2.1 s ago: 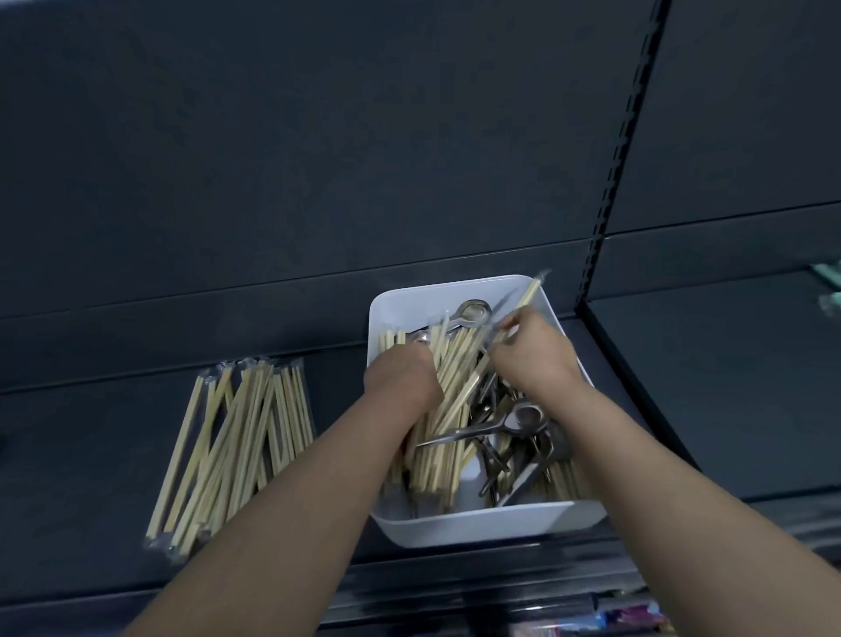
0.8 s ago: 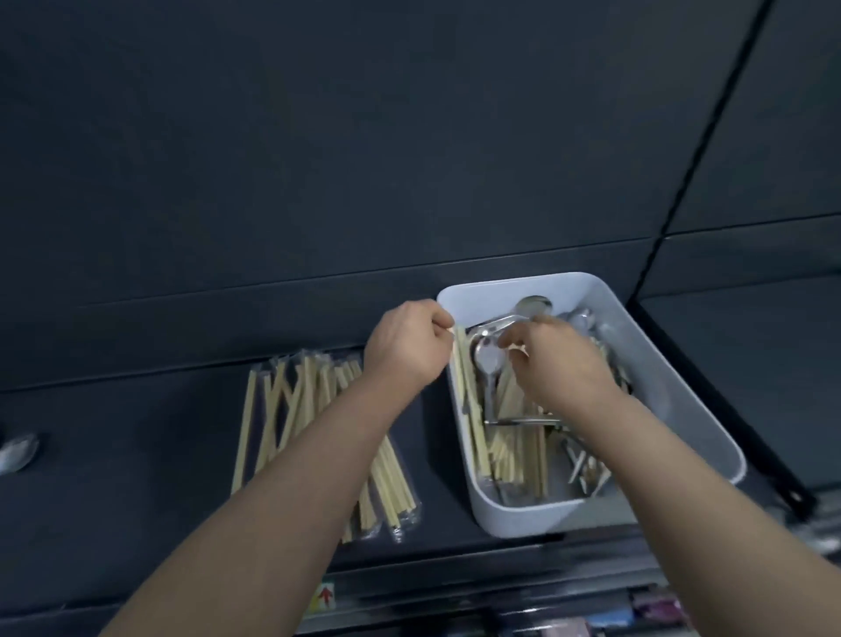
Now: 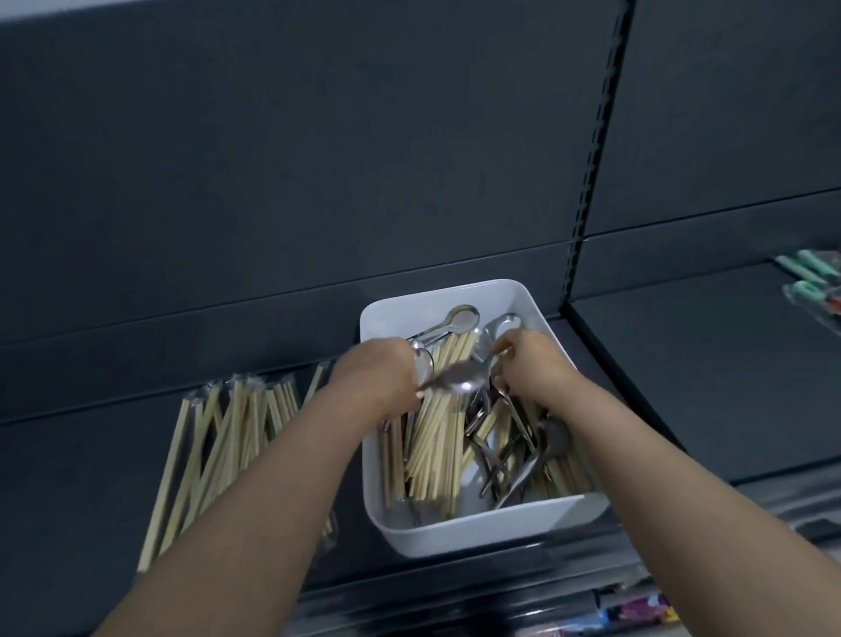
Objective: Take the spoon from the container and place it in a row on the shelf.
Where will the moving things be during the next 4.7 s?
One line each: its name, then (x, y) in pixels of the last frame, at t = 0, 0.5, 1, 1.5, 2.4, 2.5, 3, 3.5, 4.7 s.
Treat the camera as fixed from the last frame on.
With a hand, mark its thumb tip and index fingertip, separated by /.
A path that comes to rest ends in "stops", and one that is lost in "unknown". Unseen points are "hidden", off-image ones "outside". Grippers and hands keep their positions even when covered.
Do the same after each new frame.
metal spoon: (440, 381) (433, 358) (409, 324) (71, 502) outside outside outside stops
metal spoon: (499, 341) (480, 357) (456, 300) (0, 517) outside outside hidden hidden hidden
left hand: (410, 397)/(411, 390) (420, 379)/(411, 385) (400, 349)/(398, 367) outside outside outside outside (63, 560)/(70, 574) (428, 401)/(421, 396)
right hand: (512, 363)/(492, 358) (480, 383)/(497, 365) (454, 341)/(466, 343) outside/(1, 510) outside outside outside (137, 593)/(151, 576) (498, 395)/(484, 396)

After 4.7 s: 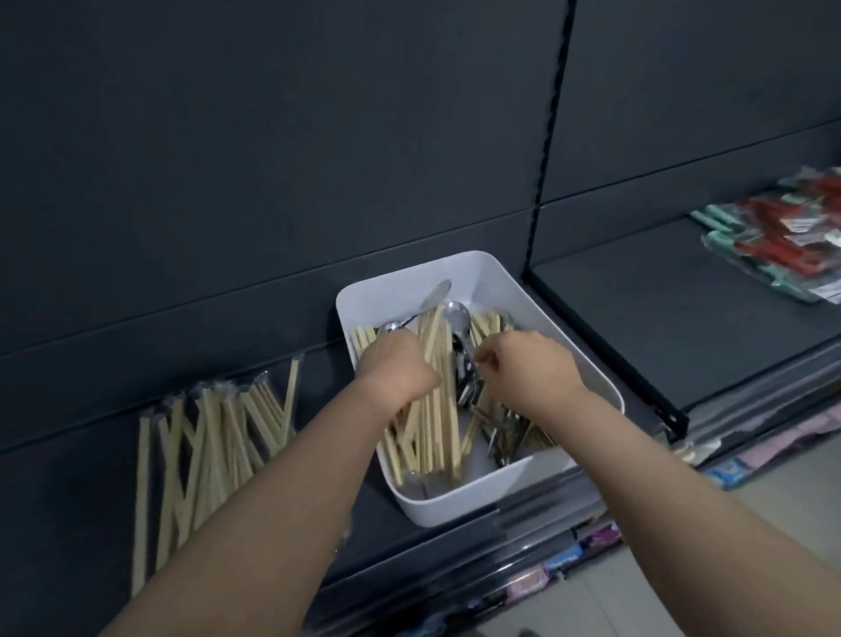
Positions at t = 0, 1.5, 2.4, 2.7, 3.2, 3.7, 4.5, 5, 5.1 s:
bunch of wrapped chopsticks: hidden hidden hidden hidden hidden hidden (386, 337) (332, 349) (299, 376)
wrapped wooden chopsticks: hidden hidden hidden hidden hidden hidden (433, 377) (404, 346) (352, 369)
left hand: (421, 374)/(414, 370) (161, 477)/(164, 485) (451, 373)/(423, 370) (441, 377)/(432, 381) (436, 379)/(427, 379) (438, 374)/(428, 380) (384, 358)/(376, 365) (332, 356)/(333, 364) (297, 385)/(291, 396)
right hand: (490, 357)/(476, 360) (267, 440)/(280, 436) (501, 352)/(479, 350) (497, 348)/(473, 350) (501, 330)/(479, 331) (495, 333)/(476, 329) (432, 395)/(448, 378) (399, 331)/(400, 307) (355, 350)/(346, 323)

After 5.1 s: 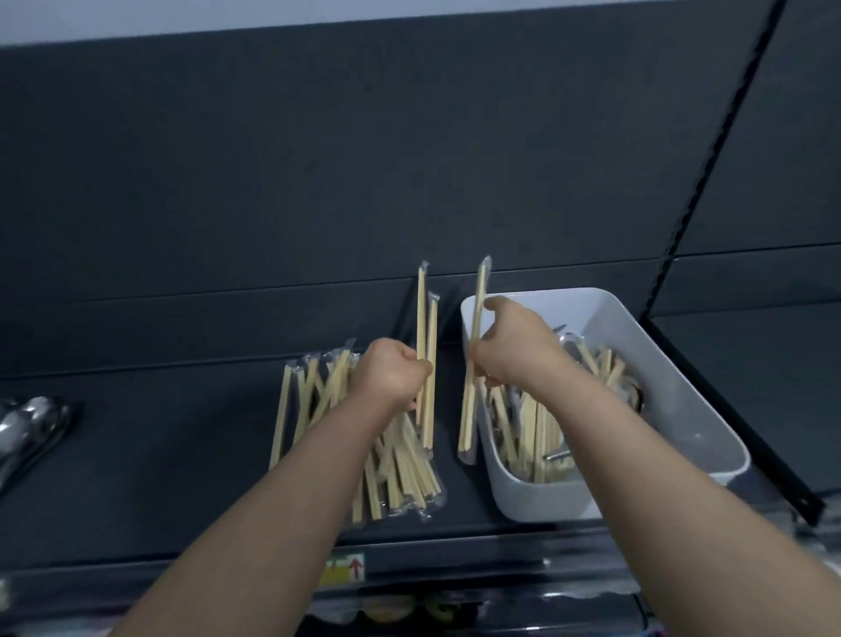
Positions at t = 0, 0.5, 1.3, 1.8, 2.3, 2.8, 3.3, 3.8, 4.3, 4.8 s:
bunch of wrapped chopsticks: (426, 357) (303, 425) hidden hidden hidden hidden hidden hidden hidden hidden
wrapped wooden chopsticks: (474, 360) (373, 433) hidden hidden hidden hidden hidden hidden hidden hidden
large metal spoon: hidden (577, 413) (604, 413) (638, 316) (625, 346) (616, 336) (223, 449) outside outside hidden
metal spoon: hidden hidden hidden hidden (558, 375) (533, 338) (167, 446) outside outside hidden
left hand: (421, 365)/(416, 371) (307, 414)/(299, 427) (557, 372)/(567, 373) (550, 372)/(544, 387) (588, 383)/(566, 391) (528, 344)/(544, 344) (168, 475)/(189, 454) outside outside outside
right hand: (482, 344)/(477, 321) (380, 395)/(372, 384) (598, 409)/(608, 393) (637, 321)/(616, 310) (615, 341)/(607, 327) (609, 330)/(593, 317) (245, 439)/(244, 447) outside outside/(4, 439) (51, 447)/(62, 449)

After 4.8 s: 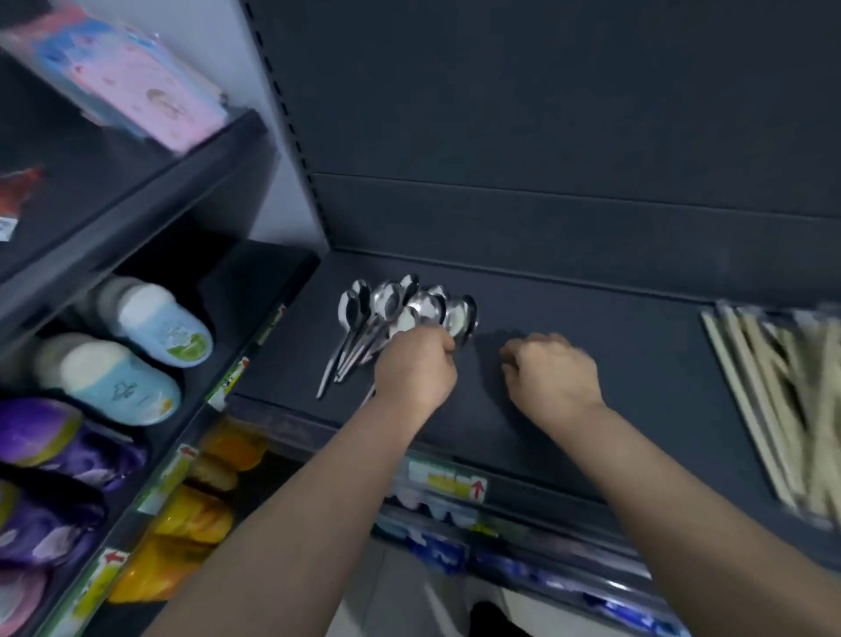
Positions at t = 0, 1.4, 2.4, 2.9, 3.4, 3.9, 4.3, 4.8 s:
left hand: (436, 353)/(449, 350) outside outside outside outside outside outside outside
right hand: (512, 356)/(505, 357) outside outside outside outside outside outside outside

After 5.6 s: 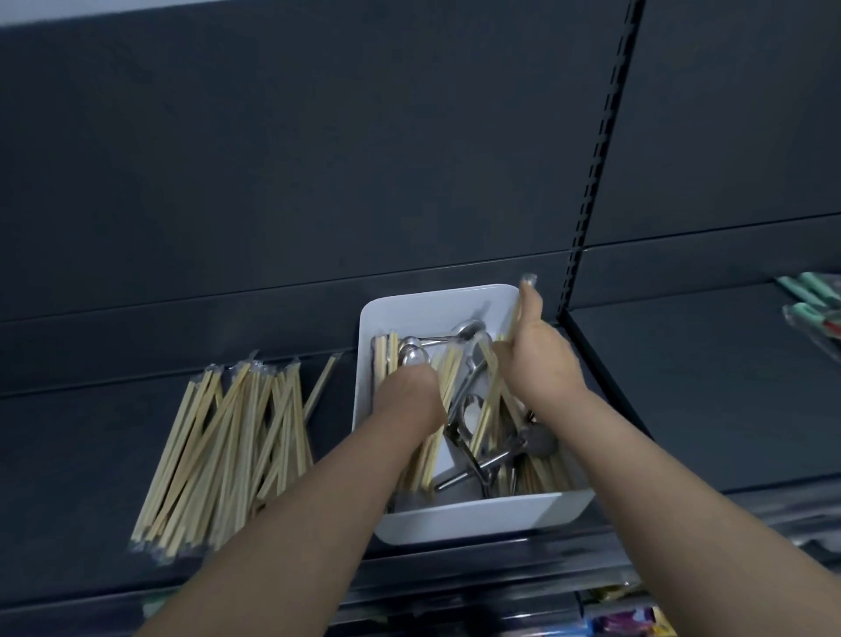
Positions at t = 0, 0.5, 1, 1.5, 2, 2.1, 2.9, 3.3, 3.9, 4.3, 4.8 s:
wrapped wooden chopsticks: (506, 361) (409, 318) (275, 442) hidden hidden hidden hidden hidden hidden hidden hidden
wrapped wooden chopsticks: (434, 414) (368, 345) (213, 442) hidden hidden hidden hidden hidden hidden hidden hidden
wrapped wooden chopsticks: hidden hidden hidden hidden (451, 385) (447, 363) (240, 432) hidden hidden hidden hidden
wrapped wooden chopsticks: hidden hidden (464, 396) (483, 392) (499, 389) (501, 395) (275, 417) hidden hidden hidden hidden
metal spoon: hidden hidden hidden hidden hidden hidden hidden hidden hidden (463, 449) (424, 404)
left hand: (433, 405)/(425, 389) (373, 342)/(363, 361) (202, 408)/(208, 400) (387, 360)/(404, 352) (444, 397)/(436, 396) (447, 385)/(430, 388) (243, 414)/(229, 400) (231, 400)/(255, 394) (408, 394)/(411, 390) (478, 423)/(439, 430) (422, 403)/(422, 403)
right hand: (500, 338)/(530, 276) (403, 272)/(408, 263) (265, 376)/(274, 377) (482, 370)/(464, 362) (525, 379)/(504, 368) (505, 384)/(499, 374) (291, 393)/(288, 377) (294, 382)/(282, 376) (506, 406)/(485, 396) (514, 414)/(490, 402) (491, 398)/(485, 374)

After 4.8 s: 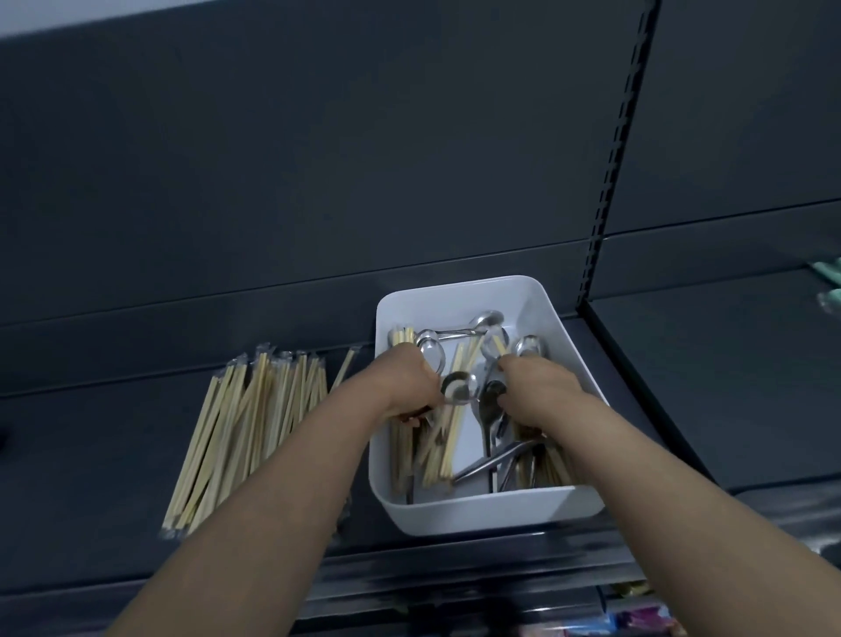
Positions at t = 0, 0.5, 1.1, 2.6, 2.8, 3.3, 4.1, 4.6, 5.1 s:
metal spoon: (440, 397) (436, 368) (313, 349) outside hidden hidden hidden hidden hidden
large metal spoon: (489, 427) (455, 430) (361, 356) outside outside outside hidden hidden hidden
left hand: (438, 396)/(438, 396) (418, 375)/(425, 385) (298, 361)/(310, 366) outside outside (5, 485)/(31, 481) (394, 433)/(418, 436) (468, 398)/(471, 403) (481, 393)/(471, 400)
right hand: (509, 391)/(502, 366) (453, 435)/(463, 427) (362, 343)/(358, 333) outside outside/(1, 435) (56, 501)/(79, 493) (515, 484)/(501, 473) (563, 392)/(540, 384) (548, 359)/(529, 351)

